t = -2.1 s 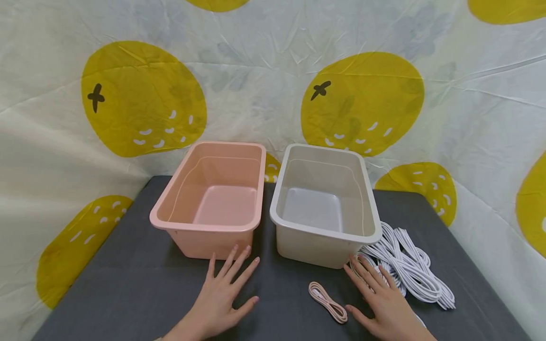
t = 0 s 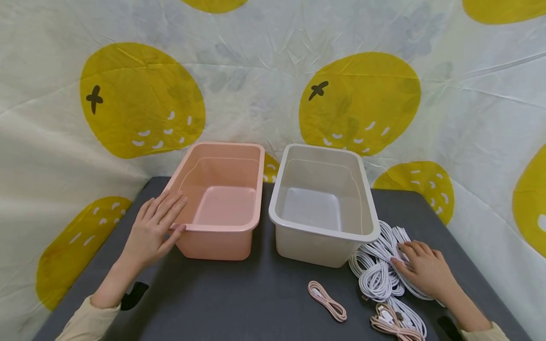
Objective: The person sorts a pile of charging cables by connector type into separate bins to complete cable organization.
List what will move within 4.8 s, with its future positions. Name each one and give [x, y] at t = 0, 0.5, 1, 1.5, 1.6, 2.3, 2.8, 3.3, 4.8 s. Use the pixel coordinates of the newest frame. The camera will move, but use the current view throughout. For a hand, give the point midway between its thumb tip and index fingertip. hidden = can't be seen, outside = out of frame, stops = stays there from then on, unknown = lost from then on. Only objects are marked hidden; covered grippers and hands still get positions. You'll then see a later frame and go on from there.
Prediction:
coiled white charging cable: [399, 265] [399, 265] [407, 266] [413, 264] [417, 264] [431, 252] [439, 231] [445, 205] [352, 169]
right hand: [401, 256] [397, 263] [398, 264] [410, 259] [412, 258] [415, 244] [425, 225] [431, 201] [355, 174]

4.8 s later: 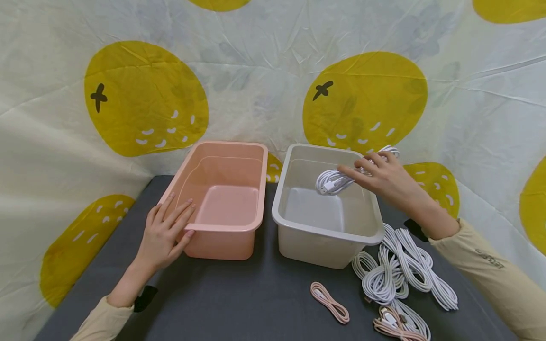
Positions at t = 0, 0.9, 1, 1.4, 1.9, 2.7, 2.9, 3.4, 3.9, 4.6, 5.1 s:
coiled white charging cable: [357, 170] [328, 171] [327, 171] [313, 221] stops
right hand: [360, 175] [334, 173] [334, 173] [338, 174] [345, 179] [369, 189] [378, 192] [400, 201] [412, 217] [416, 241] [402, 252]

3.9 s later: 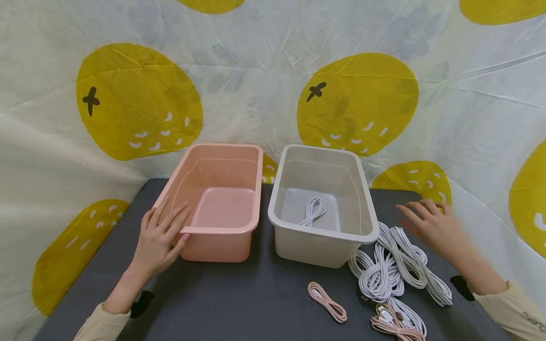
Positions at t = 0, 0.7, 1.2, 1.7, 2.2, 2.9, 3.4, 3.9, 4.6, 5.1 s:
coiled white charging cable: [398, 253] [398, 253] [398, 253] [398, 253] [398, 254] [401, 253] [414, 252] [420, 250] [424, 243] [428, 231]
right hand: [406, 215] [410, 239] [397, 250] [397, 253] [395, 251] [397, 251] [402, 248] [404, 241] [416, 239] [419, 226]

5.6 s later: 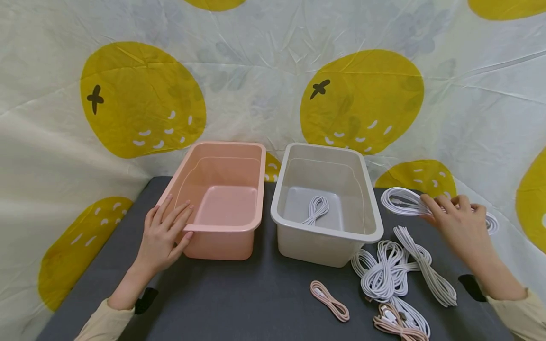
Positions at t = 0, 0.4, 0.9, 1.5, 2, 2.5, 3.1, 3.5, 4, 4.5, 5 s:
coiled white charging cable: [438, 211] [434, 198] [422, 180] [401, 170] [375, 168] [350, 169] [332, 169] [329, 171] [310, 214] stops
right hand: [430, 207] [425, 195] [414, 180] [394, 172] [367, 170] [349, 175] [335, 174] [332, 173] [337, 172] [350, 174] [367, 180]

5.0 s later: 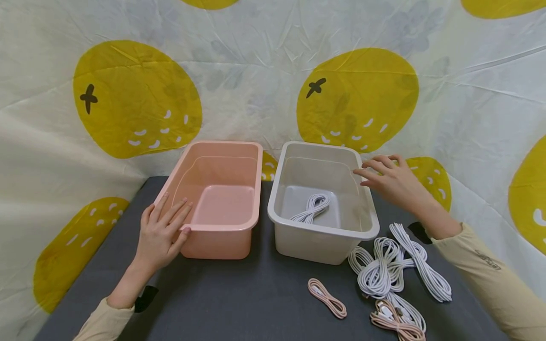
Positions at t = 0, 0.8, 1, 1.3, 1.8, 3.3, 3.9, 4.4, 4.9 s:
coiled white charging cable: [421, 262] [421, 262] [421, 262] [421, 262] [421, 262] [420, 263] [419, 262] [415, 257] [416, 252]
right hand: [363, 178] [398, 198] [403, 206] [409, 216] [412, 231] [413, 243] [414, 246] [412, 249] [407, 240]

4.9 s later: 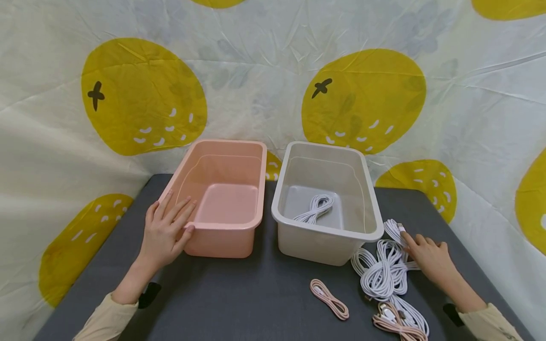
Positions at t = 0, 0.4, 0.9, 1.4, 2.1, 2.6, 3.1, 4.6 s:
coiled white charging cable: [420, 255] [423, 247] [424, 232] [427, 219] [420, 188] [401, 176] [378, 167] [299, 205]
right hand: [411, 243] [411, 240] [415, 224] [413, 209] [401, 184] [383, 174] [363, 170] [337, 170]

